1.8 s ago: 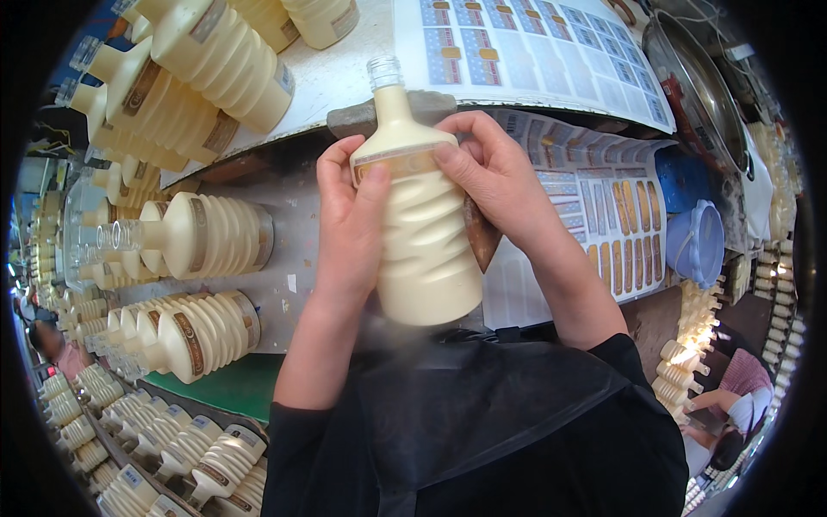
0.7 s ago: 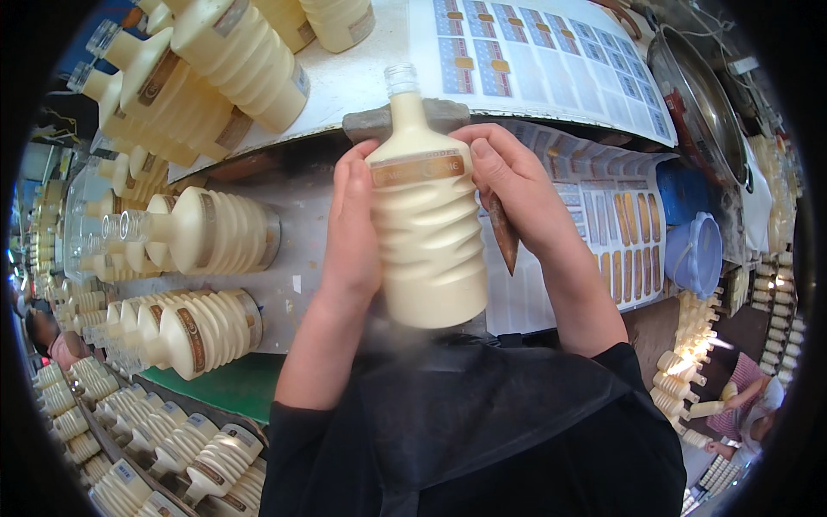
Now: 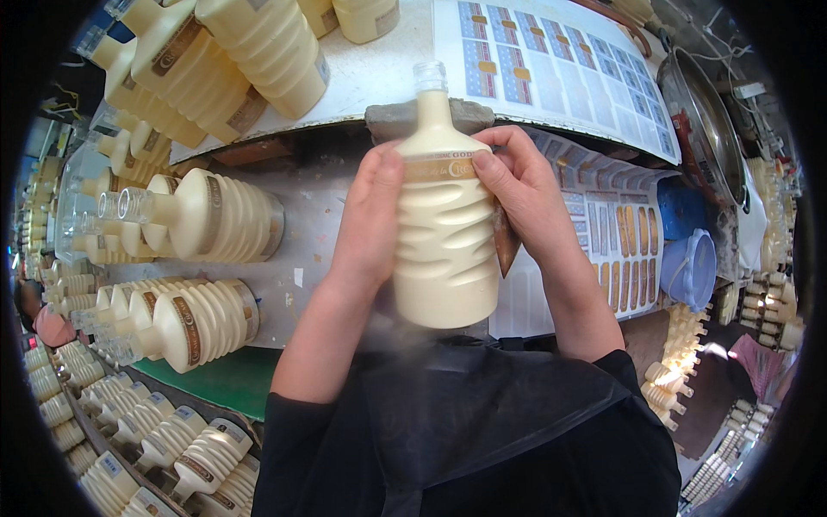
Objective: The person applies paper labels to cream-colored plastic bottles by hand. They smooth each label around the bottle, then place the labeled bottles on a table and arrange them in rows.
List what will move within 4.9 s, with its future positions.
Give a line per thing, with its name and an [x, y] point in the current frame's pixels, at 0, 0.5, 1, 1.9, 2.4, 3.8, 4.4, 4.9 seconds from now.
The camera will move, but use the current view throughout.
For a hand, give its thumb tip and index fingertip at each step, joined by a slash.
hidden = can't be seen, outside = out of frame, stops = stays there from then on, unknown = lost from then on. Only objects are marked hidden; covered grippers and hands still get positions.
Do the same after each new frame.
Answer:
cream ribbed bottle: [443, 222] [443, 222] [440, 222] [439, 224] [445, 220] [459, 222] [445, 221] [452, 243]
brown flat scraper: [505, 240] [509, 241] [464, 182] [446, 215] [489, 119] stops
left hand: [385, 149]/[415, 143] [371, 143]/[416, 139] [391, 145]/[421, 146] [353, 141]/[424, 137] [396, 149]/[416, 141] [442, 164]/[426, 145] [389, 150]/[420, 139] [456, 224]/[416, 172]
right hand: [474, 155]/[471, 151] [487, 151]/[474, 148] [480, 176]/[491, 142] [441, 207]/[435, 190] [500, 119]/[509, 87] [505, 118]/[508, 78] [504, 124]/[507, 86] [379, 127]/[392, 112]

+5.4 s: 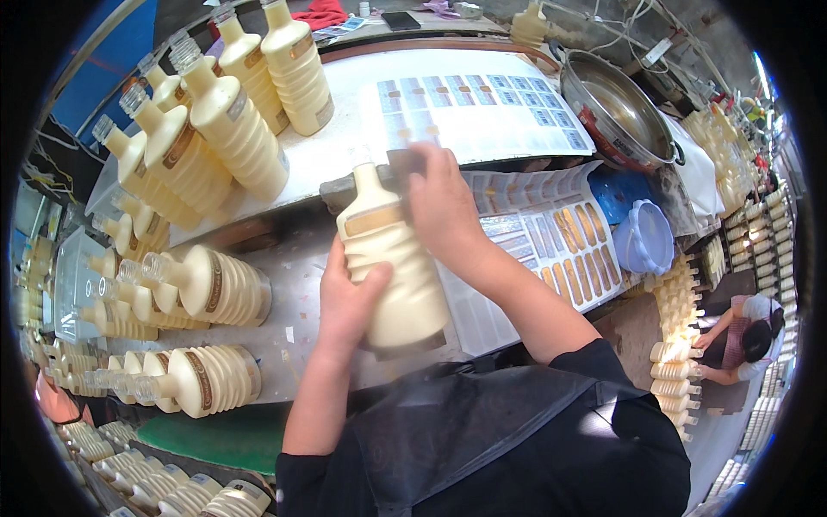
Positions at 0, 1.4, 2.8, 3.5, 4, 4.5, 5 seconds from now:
brown flat scraper: [406, 168] [470, 334] [467, 345] stops
patterned label with gold emblem: [425, 131] [406, 320] [403, 311] stops
left hand: [386, 264]/[362, 225] [390, 315]/[348, 279] [369, 315]/[349, 284] [369, 313]/[353, 285] [379, 314]/[353, 285] stops
right hand: [414, 178]/[418, 144] [461, 309]/[432, 317] [432, 295]/[424, 273] [434, 296]/[425, 274] [432, 295]/[424, 273] stops

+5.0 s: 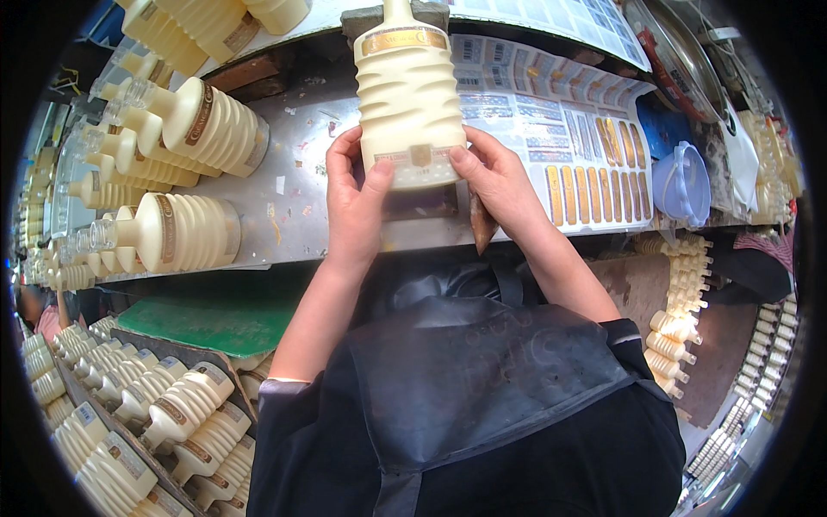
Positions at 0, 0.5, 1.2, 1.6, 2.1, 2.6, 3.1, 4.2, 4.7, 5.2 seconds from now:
brown flat scraper: [482, 224] [483, 225] [490, 223] [505, 209] [507, 212] [505, 231] [498, 230] [482, 229] [484, 226] [439, 157]
patterned label with gold emblem: [419, 163] [418, 162] [421, 162] [451, 155] [440, 157] [404, 162] [413, 165] [417, 165] [419, 165] [405, 164]
left hand: [388, 159]/[362, 128] [378, 161]/[364, 128] [399, 176]/[367, 129] [433, 184]/[384, 130] [421, 185]/[375, 132] [395, 183]/[359, 132] [391, 182]/[352, 132] [394, 159]/[363, 131] [401, 161]/[365, 133] [418, 178]/[363, 131]
right hand: [448, 151]/[445, 134] [452, 152]/[447, 136] [466, 144]/[456, 134] [489, 135]/[469, 143] [486, 160]/[465, 145] [487, 175]/[460, 149] [471, 155]/[462, 133] [446, 155]/[458, 133] [448, 154]/[456, 139] [455, 155]/[450, 124]

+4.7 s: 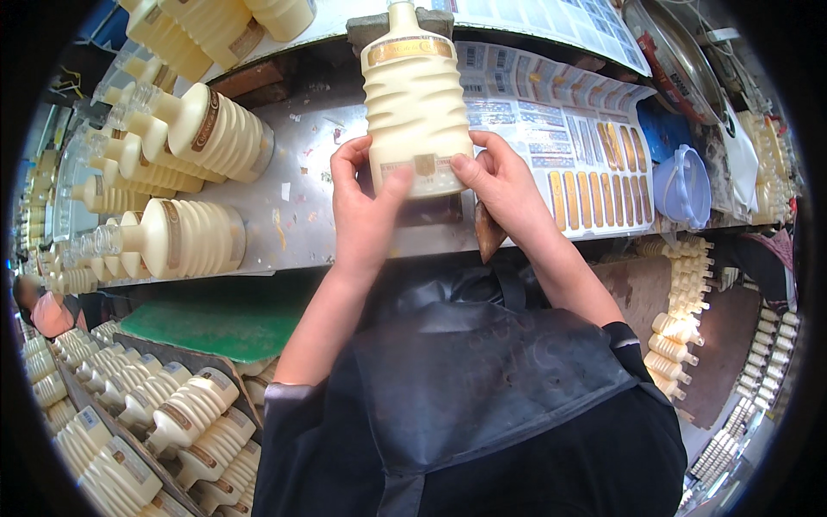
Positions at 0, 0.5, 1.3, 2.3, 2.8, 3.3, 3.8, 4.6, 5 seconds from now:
brown flat scraper: [488, 231] [445, 164] [482, 195] [484, 233] [487, 230] [502, 179] [498, 154] [512, 214] [488, 249]
patterned label with gold emblem: [424, 172] [410, 171] [429, 172] [422, 172] [424, 170] [427, 170] [443, 168] [446, 167] [408, 171]
left hand: [407, 168]/[370, 140] [423, 185]/[369, 138] [418, 162]/[363, 135] [368, 158]/[359, 132] [365, 164]/[367, 139] [422, 194]/[367, 142] [433, 189]/[379, 144] [434, 194]/[376, 139] [427, 190]/[362, 133]
right hand: [453, 161]/[460, 145] [461, 162]/[456, 131] [488, 178]/[496, 166] [449, 165]/[459, 143] [463, 154]/[460, 141] [502, 142]/[486, 133] [495, 166]/[497, 143] [499, 157]/[480, 144] [464, 183]/[463, 139]

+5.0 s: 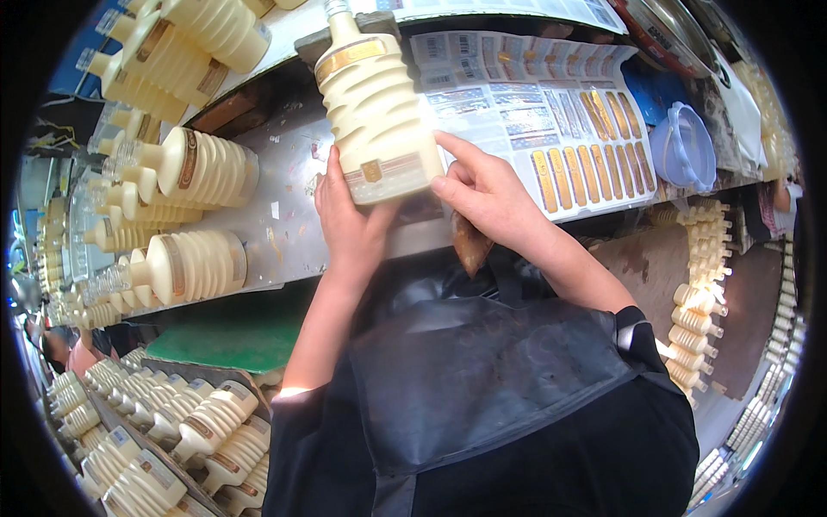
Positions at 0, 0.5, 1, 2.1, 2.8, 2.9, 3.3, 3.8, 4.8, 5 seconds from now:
brown flat scraper: [470, 243] [469, 249] [484, 238] [455, 224] [448, 226] [457, 218] [446, 230] [443, 234] [457, 229] [471, 172]
left hand: [403, 191]/[333, 147] [388, 189]/[337, 147] [396, 191]/[339, 147] [398, 159]/[335, 136] [394, 158]/[335, 138] [384, 159]/[333, 137] [391, 158]/[335, 137] [392, 162]/[335, 137] [357, 178]/[335, 145] [350, 173]/[335, 147]
right hand: [434, 180]/[431, 134] [439, 183]/[421, 141] [463, 162]/[449, 164] [426, 146]/[421, 144] [427, 143]/[425, 151] [427, 137]/[422, 147] [410, 150]/[423, 151] [427, 161]/[419, 146] [427, 158]/[420, 153] [466, 129]/[444, 146]

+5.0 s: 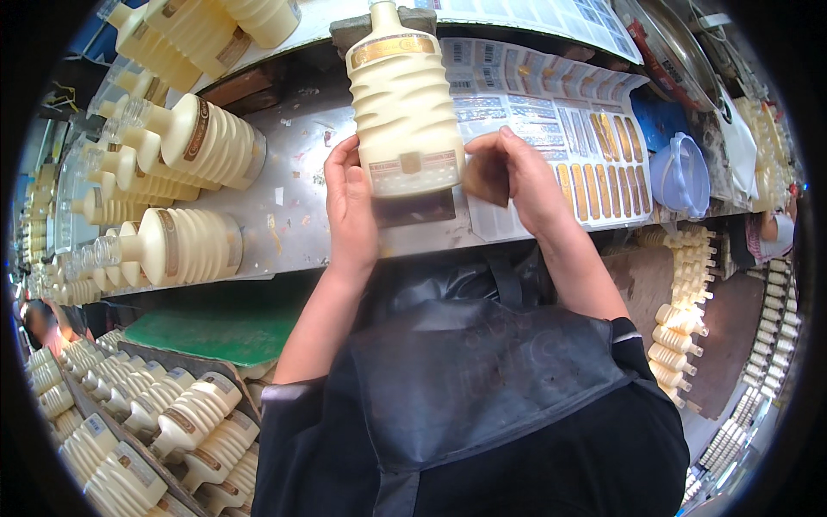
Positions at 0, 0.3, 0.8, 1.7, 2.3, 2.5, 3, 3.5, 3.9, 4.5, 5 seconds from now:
cream ribbed bottle: [403, 105] [404, 104] [408, 106] [418, 103] [405, 103] [405, 104] [411, 98] [396, 107] [390, 110] [421, 139] [343, 185]
brown flat scraper: [487, 177] [441, 178] [464, 162] [460, 159] [478, 183] [484, 180] [478, 180] [473, 180] [490, 171] [497, 171] [497, 171]
patterned label with gold emblem: [411, 171] [397, 174] [429, 167] [439, 166] [422, 168] [418, 168] [413, 171] [408, 174] [395, 181] [425, 231] [352, 276]
left hand: [370, 164]/[353, 136] [385, 164]/[357, 139] [423, 195]/[365, 141] [443, 187]/[388, 141] [406, 174]/[361, 140] [380, 160]/[357, 138] [420, 188]/[382, 144] [374, 165]/[354, 142] [328, 95]/[334, 85] [394, 127]/[380, 63] [126, 197]/[106, 193]
right hand: [487, 135]/[463, 149] [456, 177]/[469, 152] [487, 176]/[487, 159] [471, 163]/[466, 133] [484, 164]/[490, 151] [490, 161]/[494, 150] [438, 186]/[435, 164] [482, 165]/[481, 153] [491, 157]/[488, 140] [425, 9]/outside [278, 41]/outside

